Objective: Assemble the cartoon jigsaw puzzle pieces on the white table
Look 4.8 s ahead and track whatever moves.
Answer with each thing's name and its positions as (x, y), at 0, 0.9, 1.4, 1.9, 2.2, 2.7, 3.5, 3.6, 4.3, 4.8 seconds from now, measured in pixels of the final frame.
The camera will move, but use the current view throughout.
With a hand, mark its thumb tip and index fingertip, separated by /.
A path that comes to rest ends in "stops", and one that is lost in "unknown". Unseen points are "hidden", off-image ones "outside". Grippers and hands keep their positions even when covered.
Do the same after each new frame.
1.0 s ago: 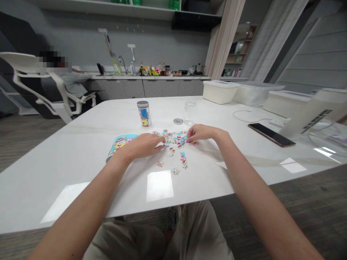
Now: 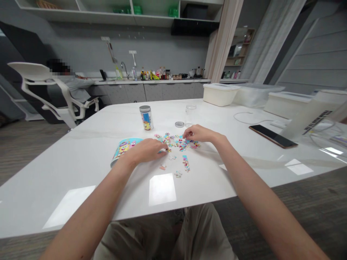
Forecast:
blue puzzle piece: (184, 138) (175, 142) (174, 143) (176, 144) (177, 145) (179, 151) (181, 156) stops
left hand: (166, 153)/(167, 152) (172, 145)/(174, 142) (175, 150)/(175, 145) (177, 152)/(177, 149) (177, 155)/(178, 151) (178, 157)/(178, 156) (180, 159)/(178, 159) stops
right hand: (190, 139)/(183, 140) (178, 146)/(174, 141) (177, 146)/(174, 144) (177, 148)/(173, 146) (179, 149)/(173, 146) (182, 152)/(176, 149) (188, 160)/(185, 156) stops

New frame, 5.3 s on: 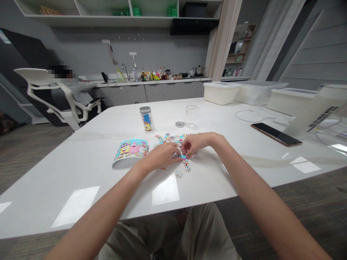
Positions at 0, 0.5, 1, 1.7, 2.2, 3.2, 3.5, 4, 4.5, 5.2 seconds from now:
white patterned puzzle piece: hidden hidden hidden (173, 154) (174, 144) (176, 140) (176, 142) (177, 150) (179, 150) (180, 156)
left hand: (181, 159)/(180, 160) (181, 159)/(179, 161) (182, 159)/(180, 161) (171, 156)/(172, 157) (172, 147)/(169, 149) (177, 144)/(176, 146) (177, 145)/(175, 146) (180, 155)/(179, 155) (180, 153)/(179, 155) (179, 159)/(177, 162)
right hand: (188, 160)/(186, 156) (188, 161)/(186, 156) (188, 160)/(186, 157) (185, 154)/(185, 153) (181, 147)/(181, 148) (179, 146)/(180, 149) (177, 149)/(179, 150) (179, 148)/(177, 150) (179, 150)/(177, 148) (182, 155)/(180, 153)

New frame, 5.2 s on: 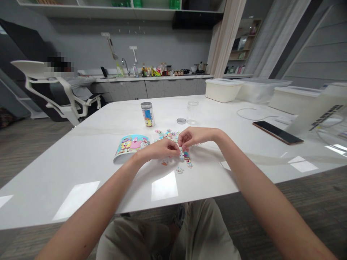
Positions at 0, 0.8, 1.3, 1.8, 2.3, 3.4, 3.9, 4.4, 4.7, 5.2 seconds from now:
white patterned puzzle piece: (181, 152) (180, 166) stops
left hand: (180, 155)/(178, 158) (182, 162)/(181, 164) (184, 165)/(181, 167) (185, 164)/(182, 167) (185, 165)/(182, 167) (187, 169)/(184, 168) (184, 165)/(179, 164) (147, 140)/(147, 142) (146, 141)/(150, 145) (151, 140)/(155, 138)
right hand: (184, 151)/(181, 149) (181, 148)/(182, 149) (182, 148)/(182, 149) (183, 149)/(182, 150) (183, 149)/(182, 150) (186, 135)/(184, 137) (201, 125)/(200, 127) (205, 131)/(205, 130) (204, 133)/(200, 132) (197, 134)/(192, 133)

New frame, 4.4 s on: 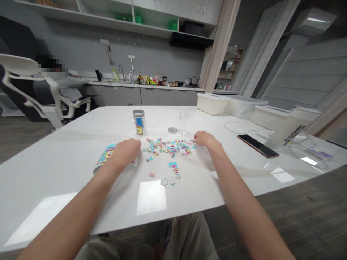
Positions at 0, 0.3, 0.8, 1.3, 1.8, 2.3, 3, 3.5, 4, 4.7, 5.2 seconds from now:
pink multicolored puzzle piece: hidden hidden hidden hidden hidden hidden hidden hidden (186, 142) (164, 143) (165, 144)
left hand: (136, 149)/(136, 151) (135, 150)/(139, 153) (140, 149)/(145, 147) (147, 151)/(149, 154) (150, 151)/(148, 154) (143, 144)/(143, 147) (140, 148)/(142, 151) (140, 149)/(141, 149) (138, 149)/(139, 150) (167, 150)/(164, 154) (169, 150)/(164, 155)
right hand: (195, 142)/(195, 140) (194, 144)/(190, 142) (187, 144)/(182, 143) (187, 145)/(183, 143) (188, 144)/(183, 143) (195, 143)/(192, 142) (190, 143)/(187, 142) (189, 144)/(187, 143) (190, 146)/(186, 144) (163, 145)/(165, 142) (163, 143)/(162, 143)

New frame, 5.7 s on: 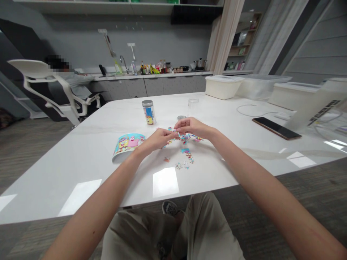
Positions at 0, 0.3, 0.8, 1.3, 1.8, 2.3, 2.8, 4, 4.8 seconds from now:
pink multicolored puzzle piece: (176, 131) (175, 132) (173, 145) (172, 150) stops
curled cartoon reference picture: (128, 144) (128, 144) (128, 144) (125, 144) (123, 144) (121, 144) stops
left hand: (180, 134)/(178, 142) (179, 133)/(173, 138) (174, 147)/(170, 150) (158, 136)/(158, 135) (156, 131)/(159, 128) (157, 134)/(158, 135) (148, 132)/(150, 133) (160, 134)/(161, 135) (158, 133)/(161, 134)
right hand: (176, 132)/(175, 132) (175, 134)/(173, 134) (175, 147)/(172, 144) (182, 137)/(178, 138) (179, 136)/(173, 136) (178, 136)/(174, 136) (180, 136)/(175, 136) (191, 130)/(186, 130) (190, 131)/(186, 131)

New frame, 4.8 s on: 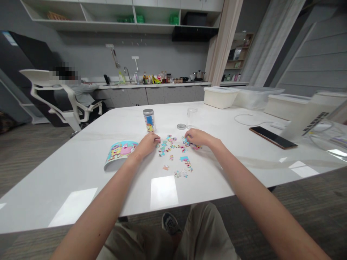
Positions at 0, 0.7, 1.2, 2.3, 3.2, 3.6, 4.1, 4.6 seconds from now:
pink and white puzzle piece: (159, 140) (160, 142) (160, 139) (178, 145) stops
left hand: (159, 140)/(161, 142) (160, 142)/(161, 143) (160, 143)/(162, 139) (179, 150)/(177, 145) stops
right hand: (189, 139)/(186, 139) (189, 139)/(185, 139) (188, 139)/(185, 139) (180, 150)/(180, 151) (181, 151)/(181, 152) stops

